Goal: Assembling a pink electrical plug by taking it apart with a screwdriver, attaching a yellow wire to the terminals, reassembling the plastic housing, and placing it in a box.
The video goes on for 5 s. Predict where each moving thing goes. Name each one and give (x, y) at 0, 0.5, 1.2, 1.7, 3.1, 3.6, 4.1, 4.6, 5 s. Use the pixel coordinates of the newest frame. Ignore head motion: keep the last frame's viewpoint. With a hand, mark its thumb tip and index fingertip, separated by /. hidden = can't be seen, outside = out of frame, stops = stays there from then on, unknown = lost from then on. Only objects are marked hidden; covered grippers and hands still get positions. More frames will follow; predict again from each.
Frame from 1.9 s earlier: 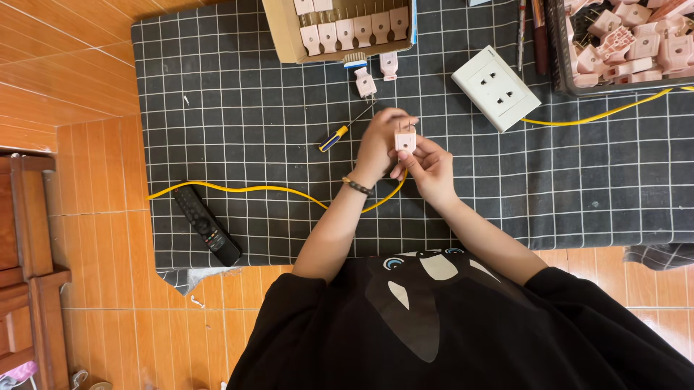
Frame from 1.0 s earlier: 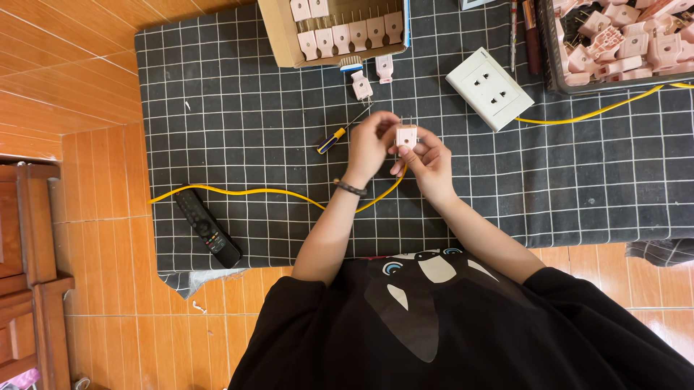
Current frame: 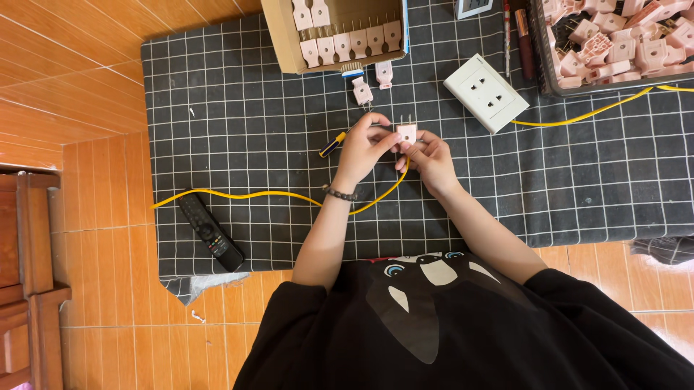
yellow-handled screwdriver: (337, 141) (345, 147) (365, 166) (370, 170) (392, 151) (389, 146) (386, 141) stops
left hand: (403, 132)/(392, 119) (333, 166)/(334, 150) (367, 174)/(364, 162) (373, 176)/(370, 166) (405, 153)/(404, 148) (397, 141)/(389, 129) (402, 150)/(406, 131) (402, 138)/(392, 119) (383, 136)/(388, 109)

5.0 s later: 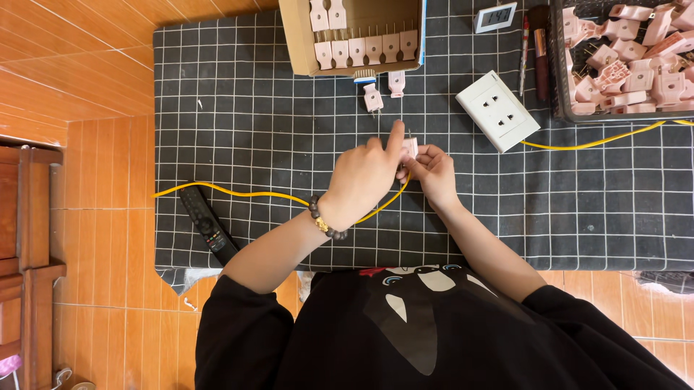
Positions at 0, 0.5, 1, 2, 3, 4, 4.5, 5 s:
pink plug with yellow cord: (410, 147) (404, 145) (406, 146) (410, 148) (405, 151) (422, 148) (393, 157) (424, 141)
yellow-handled screwdriver: (395, 156) (396, 155) hidden hidden hidden (322, 149) stops
white power socket: (498, 112) (498, 112) (498, 112) (498, 112) (498, 112) (498, 112) (493, 109) (443, 145)
left hand: (392, 152)/(398, 126) (404, 163)/(414, 144) (404, 164)/(410, 149) (412, 163)/(416, 155) (375, 157)/(383, 150) (418, 186)/(397, 148) (399, 165)/(395, 139) (428, 150)/(434, 126)
right hand: (403, 156)/(405, 151) (406, 158)/(405, 151) (406, 157)/(406, 150) (404, 156)/(406, 152) (401, 158)/(402, 153) (424, 147)/(420, 145) (460, 132)/(514, 89) (432, 171)/(441, 115)

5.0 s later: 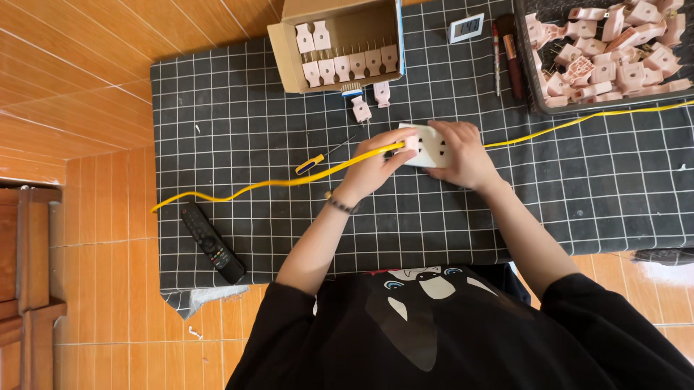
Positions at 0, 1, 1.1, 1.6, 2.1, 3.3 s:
left hand: (415, 151)/(419, 127) (489, 255)/(482, 263) (507, 262)/(502, 270) (516, 276)/(481, 267) (504, 274)/(500, 273) (495, 259)/(468, 247)
right hand: (422, 172)/(425, 118) (347, 325)/(339, 321) (320, 330)/(312, 325) (313, 288)/(306, 290) (310, 272)/(305, 278) (309, 260)/(305, 265)

